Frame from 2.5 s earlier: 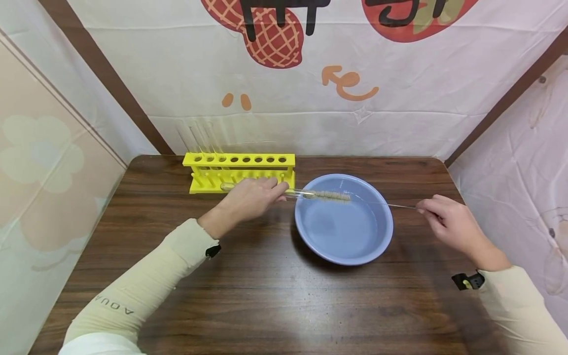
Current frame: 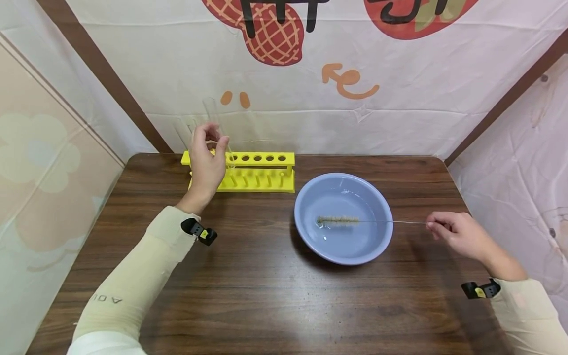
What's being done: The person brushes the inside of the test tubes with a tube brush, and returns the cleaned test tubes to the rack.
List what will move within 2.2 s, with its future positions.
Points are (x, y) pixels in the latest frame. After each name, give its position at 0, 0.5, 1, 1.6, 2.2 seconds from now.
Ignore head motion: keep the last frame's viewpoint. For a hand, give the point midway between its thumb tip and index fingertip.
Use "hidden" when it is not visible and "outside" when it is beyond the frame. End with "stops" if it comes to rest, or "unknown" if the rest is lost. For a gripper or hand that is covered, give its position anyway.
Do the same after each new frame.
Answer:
clear glass test tube: (220, 135) (223, 139) (227, 147) stops
left hand: (212, 130) (214, 129) (215, 130) (217, 142) (216, 147)

